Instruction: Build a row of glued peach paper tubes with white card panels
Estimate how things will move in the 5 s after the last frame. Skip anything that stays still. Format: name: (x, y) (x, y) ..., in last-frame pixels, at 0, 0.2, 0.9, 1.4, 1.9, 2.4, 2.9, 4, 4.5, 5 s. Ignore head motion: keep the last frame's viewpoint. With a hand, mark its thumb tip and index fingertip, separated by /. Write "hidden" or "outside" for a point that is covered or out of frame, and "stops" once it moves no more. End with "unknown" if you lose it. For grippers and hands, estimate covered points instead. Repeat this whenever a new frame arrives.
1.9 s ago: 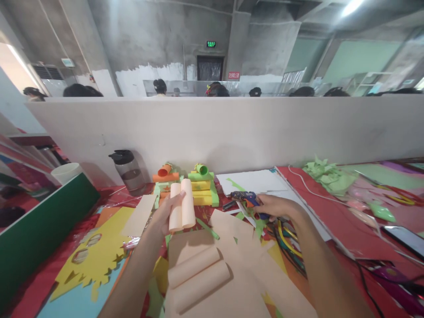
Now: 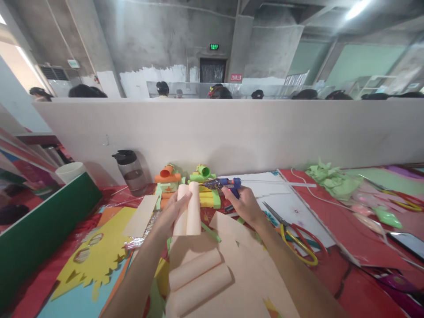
blue hot glue gun: (227, 185) (226, 185) (227, 184) (223, 192) (228, 185) (225, 190) (225, 191) (221, 201) stops
right hand: (224, 188)/(229, 201) (224, 188)/(229, 200) (225, 189)/(234, 201) (222, 196)/(223, 202) (225, 189)/(231, 200) (223, 195)/(226, 202) (222, 195)/(224, 202) (220, 209)/(223, 214) (220, 208)/(225, 213) (220, 205)/(225, 212)

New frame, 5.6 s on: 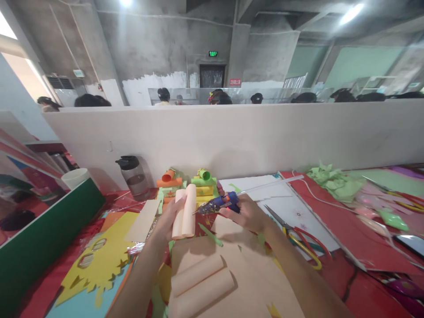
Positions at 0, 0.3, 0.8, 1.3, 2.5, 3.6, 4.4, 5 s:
row of glued peach paper tubes: (185, 212) (186, 213) (189, 216) (190, 216) (183, 212) (177, 207) (191, 212) (192, 212)
blue hot glue gun: (221, 203) (222, 205) (230, 190) (231, 190) (244, 205) (249, 210) stops
peach paper tube: (197, 275) (197, 275) (197, 275) (197, 275) (197, 275) (207, 233) (210, 210) (210, 210)
left hand: (188, 195)/(190, 199) (189, 196)/(191, 198) (194, 198)/(193, 199) (194, 198)/(193, 199) (189, 197)/(186, 195) (180, 192)/(179, 190) (192, 195)/(189, 192) (193, 195)/(190, 191)
right hand: (221, 210)/(225, 215) (221, 211)/(226, 216) (227, 195)/(230, 203) (227, 195)/(232, 202) (250, 213)/(253, 213) (206, 235)/(198, 224) (208, 207)/(205, 195) (207, 207)/(205, 196)

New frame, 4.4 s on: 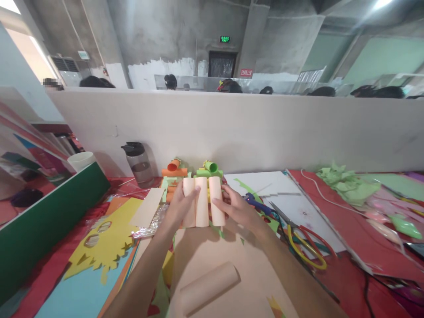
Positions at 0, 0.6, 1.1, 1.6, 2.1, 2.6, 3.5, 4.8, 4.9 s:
row of glued peach paper tubes: (196, 202) (197, 202) (203, 202) (204, 204) (205, 202) (205, 200) (204, 202) (176, 234) (177, 234)
peach paper tube: (216, 201) (216, 201) (215, 202) (215, 205) (214, 203) (213, 201) (216, 202) (188, 237) (188, 236)
left hand: (198, 185)/(195, 182) (199, 185)/(195, 182) (201, 186)/(198, 183) (209, 192)/(201, 181) (212, 195)/(206, 183) (217, 203)/(211, 187) (208, 194)/(200, 183) (183, 210)/(176, 209) (179, 209)/(175, 208)
right hand: (214, 198)/(211, 187) (213, 198)/(211, 187) (212, 200)/(210, 189) (215, 193)/(209, 193) (214, 197)/(208, 191) (212, 201)/(205, 191) (214, 196)/(211, 185) (210, 257)/(207, 245) (214, 286)/(206, 263)

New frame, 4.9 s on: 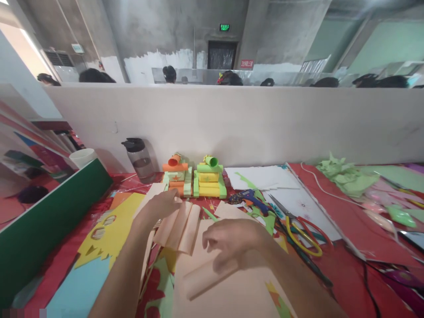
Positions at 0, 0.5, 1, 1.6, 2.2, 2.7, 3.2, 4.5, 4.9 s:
row of glued peach paper tubes: (179, 227) (182, 230) (178, 241) (182, 235) (182, 237) (185, 234) (183, 234) (184, 238) (183, 226)
blue hot glue gun: (250, 199) (250, 199) (247, 193) (247, 184) (232, 178) (236, 188) (242, 201) (250, 210) (250, 210)
peach paper tube: (190, 229) (191, 231) (190, 243) (194, 234) (195, 234) (196, 231) (195, 232) (197, 235) (196, 222)
peach paper tube: (211, 276) (223, 264) (229, 261) stops
slim green craft knife: (210, 215) (210, 215) (210, 215) (210, 215) (210, 215) (210, 215) (210, 215) hidden (219, 224)
left hand: (180, 203)/(177, 202) (194, 205)/(198, 209) (196, 211)/(193, 216) (195, 203)/(194, 209) (193, 201)/(190, 207) (185, 204)/(186, 208) (180, 206)/(184, 203) (183, 198)/(187, 201) (200, 230)/(202, 229)
right hand: (215, 273)/(208, 253) (226, 270)/(218, 250) (252, 204)/(258, 203) (252, 196)/(251, 193) (230, 189)/(234, 194) (232, 196)/(235, 204) (242, 214)/(243, 213) (206, 208)/(205, 209) (221, 226)/(213, 224)

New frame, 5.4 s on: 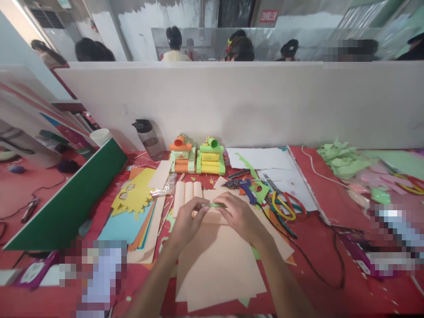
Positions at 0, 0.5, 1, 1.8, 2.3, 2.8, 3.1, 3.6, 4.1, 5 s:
blue hot glue gun: (244, 185) (244, 185) (244, 185) (240, 184) (241, 180) (240, 180) (239, 181) (267, 170) (286, 165) (232, 179)
peach paper tube: (198, 192) (198, 192) (198, 192) (198, 199) (199, 188) (207, 186) (214, 190) (214, 190) (214, 190) (209, 186)
slim green craft knife: (217, 205) (217, 209) (224, 192) hidden hidden hidden hidden hidden (210, 177) (210, 177)
peach paper scrap: (224, 185) (224, 185) (224, 185) (224, 185) (228, 182) (228, 182) (226, 184) (230, 186) (249, 209) hidden
left hand: (207, 207)/(208, 204) (217, 211)/(214, 210) (199, 206)/(201, 198) (186, 192)/(182, 183) (184, 186)/(183, 182) (188, 187)/(180, 178) (208, 187)/(206, 184) (215, 182)/(211, 187) (234, 190)/(237, 189) (187, 185)/(186, 174)
right hand: (218, 207)/(212, 205) (225, 209)/(224, 215) (221, 194)/(215, 193) (246, 188)/(250, 185) (247, 184)/(253, 185) (248, 185)/(252, 186) (245, 186)/(250, 187) (270, 177)/(278, 181) (289, 174)/(289, 173) (230, 179)/(227, 186)

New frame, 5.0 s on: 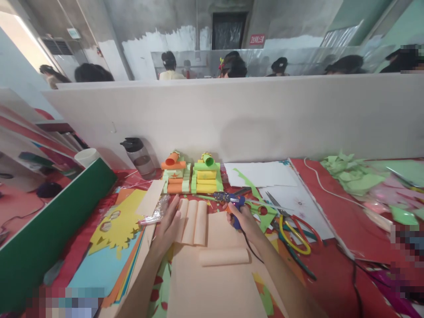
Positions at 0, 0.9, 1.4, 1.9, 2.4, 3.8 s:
peach paper tube: (201, 223) (204, 214) (205, 213) (207, 215) stops
right hand: (229, 203)/(225, 209) (228, 206)/(231, 221) (227, 206)/(232, 224) (226, 208)/(233, 225) (227, 210)/(234, 228) (229, 211)/(234, 226)

